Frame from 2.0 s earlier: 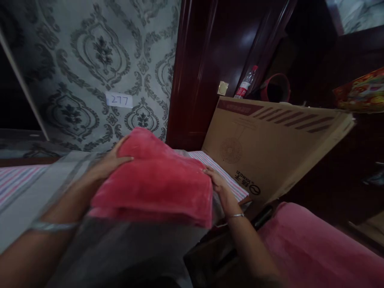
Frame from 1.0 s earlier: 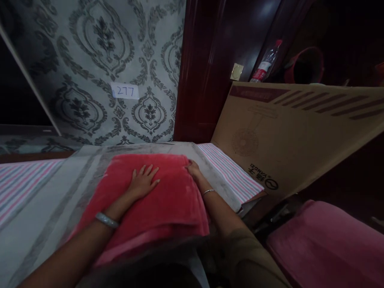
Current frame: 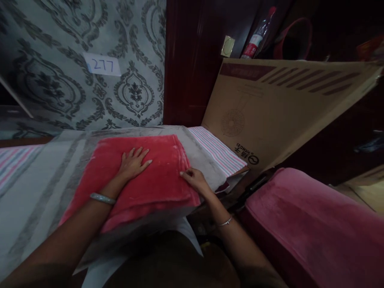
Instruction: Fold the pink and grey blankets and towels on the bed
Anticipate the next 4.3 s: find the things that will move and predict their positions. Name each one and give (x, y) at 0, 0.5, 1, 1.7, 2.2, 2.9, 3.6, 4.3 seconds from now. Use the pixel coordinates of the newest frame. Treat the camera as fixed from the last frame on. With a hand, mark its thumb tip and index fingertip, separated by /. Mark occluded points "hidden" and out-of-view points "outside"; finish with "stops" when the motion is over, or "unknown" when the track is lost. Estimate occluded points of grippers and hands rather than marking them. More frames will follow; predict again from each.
folded pink plush blanket: (138, 178) (139, 176) (133, 177) (142, 184) (147, 183) (138, 186) (141, 181) (136, 179)
left hand: (150, 160)/(148, 150) (157, 180)/(158, 165) (164, 196)/(170, 179) (142, 146)/(147, 144) (137, 151)/(132, 145) (110, 159)/(104, 155) (132, 182)/(130, 169) (159, 189)/(159, 172)

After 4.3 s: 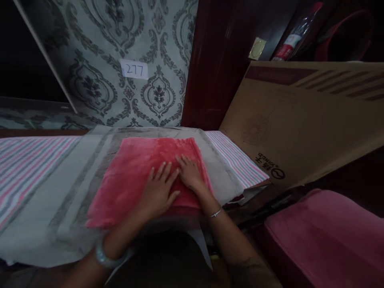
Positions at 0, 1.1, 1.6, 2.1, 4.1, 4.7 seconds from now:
left hand: (174, 189)/(175, 171) (172, 147)/(173, 142) (148, 147)/(146, 142) (141, 147)/(138, 138) unknown
right hand: (180, 167)/(177, 155) (178, 146)/(176, 141) (177, 148)/(176, 144) (178, 147)/(176, 142) (182, 143)/(184, 139) (184, 145)/(186, 141)

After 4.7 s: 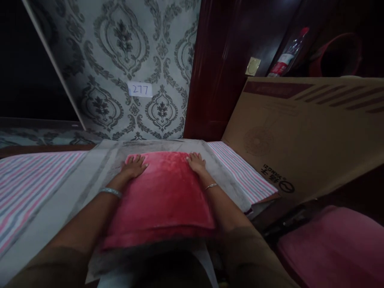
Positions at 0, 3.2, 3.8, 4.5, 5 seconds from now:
folded pink plush blanket: (162, 194) outside outside outside outside
left hand: (149, 163)/(146, 159) outside outside outside (294, 199)/(291, 186)

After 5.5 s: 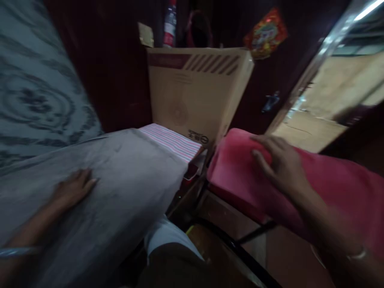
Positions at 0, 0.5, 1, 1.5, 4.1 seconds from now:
folded pink plush blanket: (294, 184) (229, 165) stops
grey striped towel: (99, 196) (99, 196) (99, 196) (99, 196) (19, 252)
right hand: (250, 154)/(244, 142) (102, 195)/(101, 180) (113, 181)/(114, 171) (115, 182)/(116, 172) (169, 169)/(170, 169)

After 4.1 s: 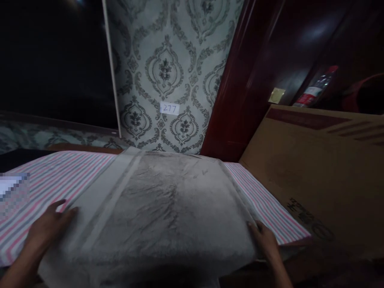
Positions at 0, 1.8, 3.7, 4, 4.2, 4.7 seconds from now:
grey striped towel: (165, 208) (163, 203) (159, 196) (163, 210) (161, 212) (164, 219)
left hand: (71, 203)/(65, 202) (97, 186)/(86, 182) unknown
right hand: (250, 221)/(248, 221) (231, 207)/(223, 195) (262, 190)/(262, 190) (262, 220)/(266, 223) (264, 237)/(264, 237) (265, 238)/(249, 230)

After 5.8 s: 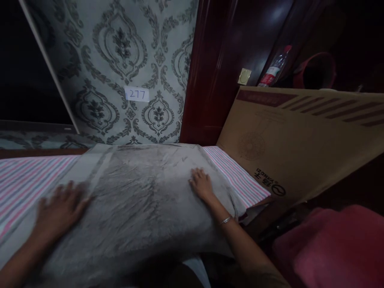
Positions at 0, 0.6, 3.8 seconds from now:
grey striped towel: (141, 204) (146, 194) (151, 208)
left hand: (84, 199)/(83, 186) (106, 172)/(103, 166) unknown
right hand: (191, 180)/(192, 171) (185, 165)/(186, 160) (212, 171)/(213, 166)

